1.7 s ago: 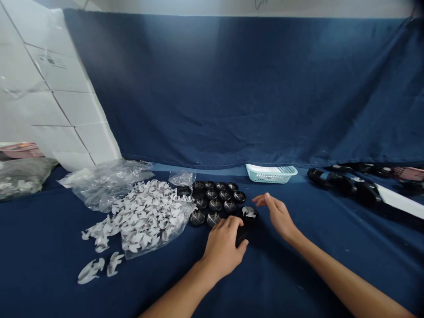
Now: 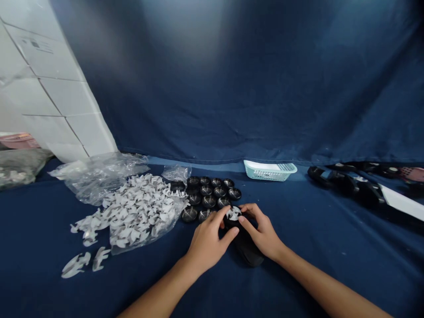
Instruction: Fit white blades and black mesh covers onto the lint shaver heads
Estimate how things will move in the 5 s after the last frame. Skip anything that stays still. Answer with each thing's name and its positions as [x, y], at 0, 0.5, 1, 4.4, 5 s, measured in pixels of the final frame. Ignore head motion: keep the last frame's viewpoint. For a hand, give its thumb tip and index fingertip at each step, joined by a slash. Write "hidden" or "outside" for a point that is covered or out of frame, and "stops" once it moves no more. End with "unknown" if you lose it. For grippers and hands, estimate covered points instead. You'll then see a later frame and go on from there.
left hand: [234, 228]/[231, 207] [235, 231]/[230, 205] [172, 205]/[173, 202] unknown
right hand: [241, 217]/[241, 213] [241, 217]/[236, 211] [242, 214]/[239, 207] [284, 221]/[280, 223] [281, 223]/[278, 227]

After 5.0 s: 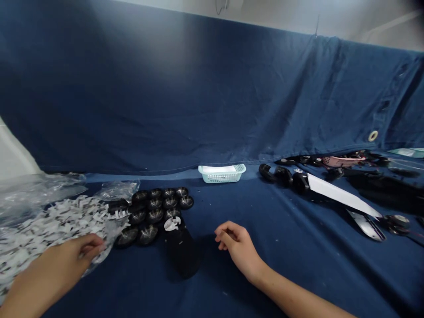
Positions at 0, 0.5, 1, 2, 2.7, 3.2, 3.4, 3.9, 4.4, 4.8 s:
black lint shaver body: [181, 247] [181, 247] [181, 247] [181, 247] [178, 255] [175, 300] [178, 311] [183, 296] [178, 312] outside
round black mesh cover: [148, 234] [148, 234] [148, 234] hidden [149, 260] [140, 286] [141, 309] [145, 299] [153, 261] [167, 277]
right hand: [218, 231]/[216, 235] [211, 245]/[207, 235] [200, 276]/[190, 253] [202, 248]/[200, 226] [175, 234]/[170, 225] [172, 272]/[169, 253] [177, 291]/[174, 264] [178, 301]/[179, 255] [175, 303]/[179, 245] [169, 304]/[184, 239]

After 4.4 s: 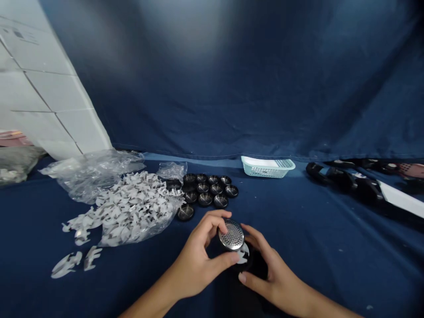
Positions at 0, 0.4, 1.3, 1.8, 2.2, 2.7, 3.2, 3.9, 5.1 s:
black lint shaver body: [244, 284] [243, 294] [235, 307] [255, 272] [261, 257] [275, 286] [267, 279] [259, 258] [260, 272]
round black mesh cover: [231, 236] [241, 252] [240, 259] [236, 244] [231, 248] [242, 252] [240, 246] [237, 249] [240, 260]
left hand: [237, 256]/[228, 237] [246, 278]/[235, 259] [255, 287]/[255, 244] [253, 273]/[243, 225] [246, 254]/[243, 245] [264, 315]/[257, 275] [245, 262]/[245, 232] [241, 247]/[239, 229] [245, 261]/[242, 266]
right hand: [243, 276]/[241, 226] [241, 276]/[247, 222] [245, 282]/[255, 225] [261, 265]/[244, 238] [256, 281]/[256, 232] [261, 240]/[248, 276] [259, 243]/[244, 240] [263, 277]/[249, 258] [269, 285]/[262, 275]

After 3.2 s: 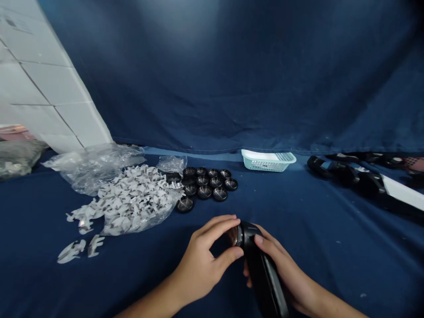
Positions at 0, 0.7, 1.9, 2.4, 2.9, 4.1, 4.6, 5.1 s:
black lint shaver body: [262, 267] [254, 247] [254, 260] [251, 259] [254, 260] [263, 252] [259, 259] [250, 256]
round black mesh cover: [237, 236] [233, 239] [235, 249] [222, 261] [227, 260] [239, 247] [235, 253] [225, 255]
left hand: [241, 251]/[241, 222] [236, 236]/[236, 219] [239, 250]/[237, 254] [231, 229]/[224, 267] [235, 237]/[240, 249] [244, 278]/[237, 226] [241, 282]/[237, 232] [233, 232]/[230, 259]
right hand: [255, 233]/[241, 231] [257, 265]/[244, 247] [263, 273]/[256, 263] [254, 290]/[238, 296] [256, 288]/[239, 289] [263, 274]/[263, 235] [259, 284]/[261, 243] [261, 276]/[241, 283]

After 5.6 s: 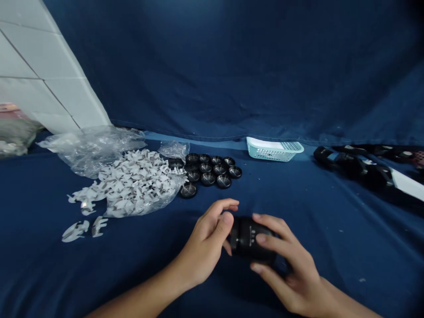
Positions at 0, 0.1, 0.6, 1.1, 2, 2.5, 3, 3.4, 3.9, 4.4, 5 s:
black lint shaver body: [257, 240] [265, 232] [264, 243] [271, 263] [268, 255] [267, 249] [275, 272] [277, 289] [278, 299] [271, 265] [254, 254]
round black mesh cover: [234, 236] [244, 225] [241, 233] [246, 230] [240, 223] [240, 225] [246, 231] [247, 261] [246, 280] [258, 226] [243, 214]
left hand: [236, 216]/[241, 210] [249, 238]/[244, 206] [251, 251]/[242, 228] [262, 309]/[255, 263] [251, 250]/[243, 202] [250, 235]/[247, 216] [267, 269]/[250, 210] outside/[271, 255] outside/[277, 279] [260, 259]/[247, 206] [247, 235]/[238, 197]
right hand: [261, 260]/[257, 239] [264, 252]/[266, 220] [264, 262]/[262, 246] [263, 236]/[254, 216] [261, 231]/[255, 210] [258, 235]/[254, 212] [259, 222]/[245, 226] [251, 246]/[237, 252] [250, 260]/[237, 264] [265, 219]/[243, 233] [259, 237]/[237, 245]

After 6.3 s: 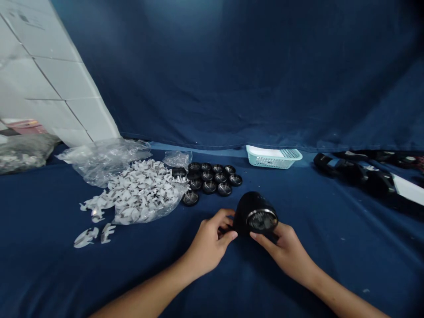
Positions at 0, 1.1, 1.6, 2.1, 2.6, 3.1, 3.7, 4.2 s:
black lint shaver body: [250, 215] [251, 225] [260, 230] [257, 215] [255, 222] [257, 222] [242, 235] [243, 239]
round black mesh cover: [262, 221] [263, 238] [288, 232] [275, 207] hidden hidden hidden hidden
left hand: [237, 233]/[239, 217] [236, 239]/[237, 234] [244, 254]/[238, 246] [249, 252]/[248, 241] [248, 254]/[256, 239] [247, 248]/[253, 235] [233, 240]/[237, 223] [232, 244]/[243, 216]
right hand: [254, 234]/[252, 234] [257, 238]/[257, 242] [251, 243]/[251, 211] [263, 216]/[248, 224] [264, 213]/[246, 218] [267, 216]/[248, 221] [248, 245]/[239, 231] [245, 251]/[235, 237]

